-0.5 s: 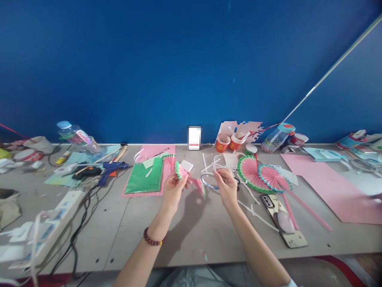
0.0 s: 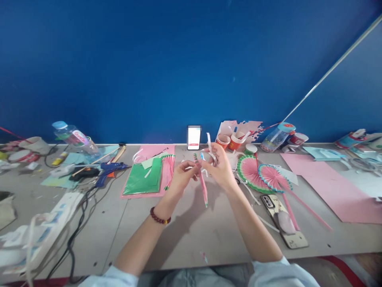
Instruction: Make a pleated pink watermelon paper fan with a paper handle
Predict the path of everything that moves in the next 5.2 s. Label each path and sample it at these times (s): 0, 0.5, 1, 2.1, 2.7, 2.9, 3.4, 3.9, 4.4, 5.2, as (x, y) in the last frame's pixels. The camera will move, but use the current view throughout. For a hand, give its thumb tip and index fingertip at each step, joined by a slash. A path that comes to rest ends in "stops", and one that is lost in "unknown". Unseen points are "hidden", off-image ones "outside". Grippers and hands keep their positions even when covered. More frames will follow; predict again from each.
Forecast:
pleated pink paper strip with green ends: (202, 179) (197, 171) (200, 175) (194, 159) (195, 158) (193, 159) (192, 160) (190, 161) stops
left hand: (202, 165)/(196, 169) (202, 163)/(199, 159) (202, 164)/(200, 162) (196, 160)/(197, 157) (192, 162)/(195, 159) (192, 162)/(196, 153) (196, 160)/(197, 154) (195, 160)/(198, 155) stops
right hand: (201, 161)/(208, 145) (196, 159)/(200, 146) (197, 157)/(199, 147) (202, 156)/(204, 144) (201, 158)/(204, 145) (201, 158)/(205, 145) (201, 159)/(204, 145) (199, 156)/(202, 147) stops

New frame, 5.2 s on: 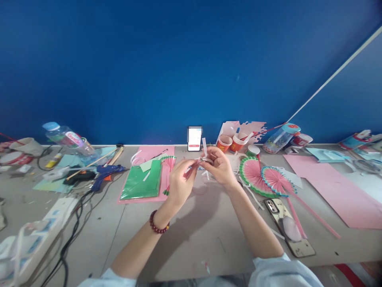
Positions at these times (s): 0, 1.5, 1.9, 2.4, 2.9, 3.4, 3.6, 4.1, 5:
pleated pink paper strip with green ends: (191, 169) (192, 172) (191, 173) (192, 172) (194, 167) (188, 184) (189, 190) (194, 193) (202, 173)
roll of white double-sided tape: (206, 165) (210, 167) (210, 167) (210, 167) (208, 168) (207, 170) (208, 170) (207, 171) (212, 203)
left hand: (197, 165)/(199, 163) (198, 171)/(201, 169) (199, 170)/(201, 168) (196, 169)/(201, 166) (197, 168)/(197, 163) (200, 169)/(198, 167) (201, 170)/(199, 167) (200, 167)/(197, 167) (186, 157)/(181, 156)
right hand: (200, 164)/(205, 152) (205, 171)/(209, 159) (205, 169)/(209, 160) (204, 168)/(208, 160) (202, 166)/(205, 158) (205, 159)/(208, 153) (203, 160)/(207, 153) (202, 161)/(204, 156) (199, 176)/(198, 178)

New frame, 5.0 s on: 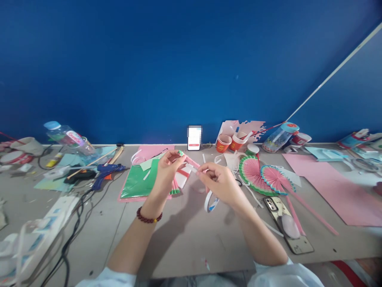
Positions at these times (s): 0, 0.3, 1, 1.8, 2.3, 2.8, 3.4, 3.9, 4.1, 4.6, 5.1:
roll of white double-sided tape: (211, 200) (209, 195) (198, 197) (200, 189) (204, 185) (205, 184) (203, 182) stops
left hand: (185, 155)/(181, 155) (184, 154)/(183, 155) (194, 160)/(192, 158) (189, 155)/(192, 159) (189, 155)/(191, 159) (192, 157)/(194, 160) (192, 158)/(195, 160) (195, 160)/(196, 159) (198, 161)/(197, 159) (195, 158)/(196, 159) (195, 160)/(197, 161)
right hand: (199, 173)/(197, 176) (198, 169)/(196, 171) (195, 174)/(194, 176) (195, 167)/(195, 171) (198, 164)/(197, 168) (199, 164)/(198, 168) (199, 165)/(199, 169) (200, 164)/(200, 168) stops

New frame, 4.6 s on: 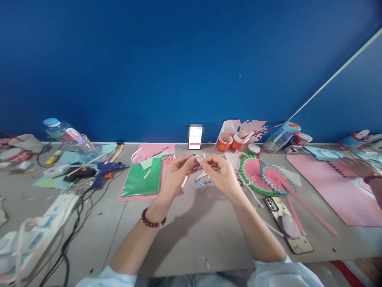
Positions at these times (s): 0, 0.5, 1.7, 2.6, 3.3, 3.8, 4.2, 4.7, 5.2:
left hand: (197, 157)/(198, 158) (197, 159)/(199, 160) (200, 161)/(200, 160) (192, 155)/(194, 157) (191, 154)/(193, 156) (190, 154)/(193, 157) (197, 161)/(194, 156) (191, 154)/(191, 157) (188, 153)/(188, 156)

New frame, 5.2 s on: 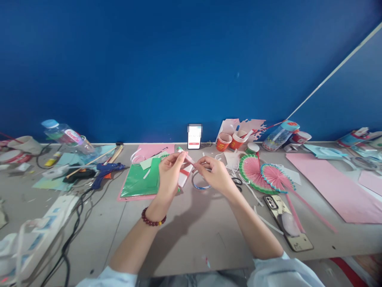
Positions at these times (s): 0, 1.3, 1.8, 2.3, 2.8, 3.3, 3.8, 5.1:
pleated pink paper strip with green ends: (197, 165) (199, 161) (196, 160) (193, 160) (194, 160) (194, 159) (192, 160) (188, 157)
left hand: (187, 152)/(187, 155) (196, 159)/(194, 156) (193, 156)/(193, 158) (188, 153)/(186, 155) (188, 154)/(187, 154) (189, 155)/(191, 154) (198, 160)/(199, 159) (190, 155)/(192, 157)
right hand: (195, 164)/(197, 168) (199, 160)/(199, 162) (199, 161)/(199, 161) (197, 162)/(199, 165) (197, 161)/(200, 165) (198, 162)/(198, 162) (200, 163)/(199, 158) (199, 162)/(197, 159)

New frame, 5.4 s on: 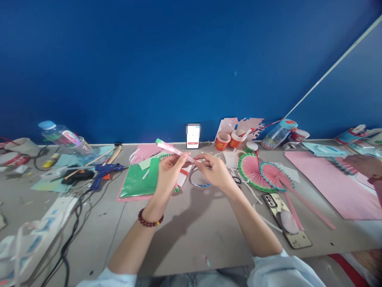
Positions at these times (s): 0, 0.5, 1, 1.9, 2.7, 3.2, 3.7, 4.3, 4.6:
pleated pink paper strip with green ends: (186, 156) (183, 156) (180, 155) (180, 155) (175, 160) (165, 158) (166, 154) (164, 152) (162, 151)
roll of white double-sided tape: (199, 178) (196, 177) (197, 174) (198, 175) (199, 171) (198, 165) stops
left hand: (188, 154)/(190, 154) (192, 157)/(192, 156) (186, 153)/(186, 153) (188, 154)/(188, 154) (195, 159)/(196, 155) (188, 156)/(188, 155) (187, 155)/(187, 154) (185, 154)/(185, 159) (184, 154)/(184, 159)

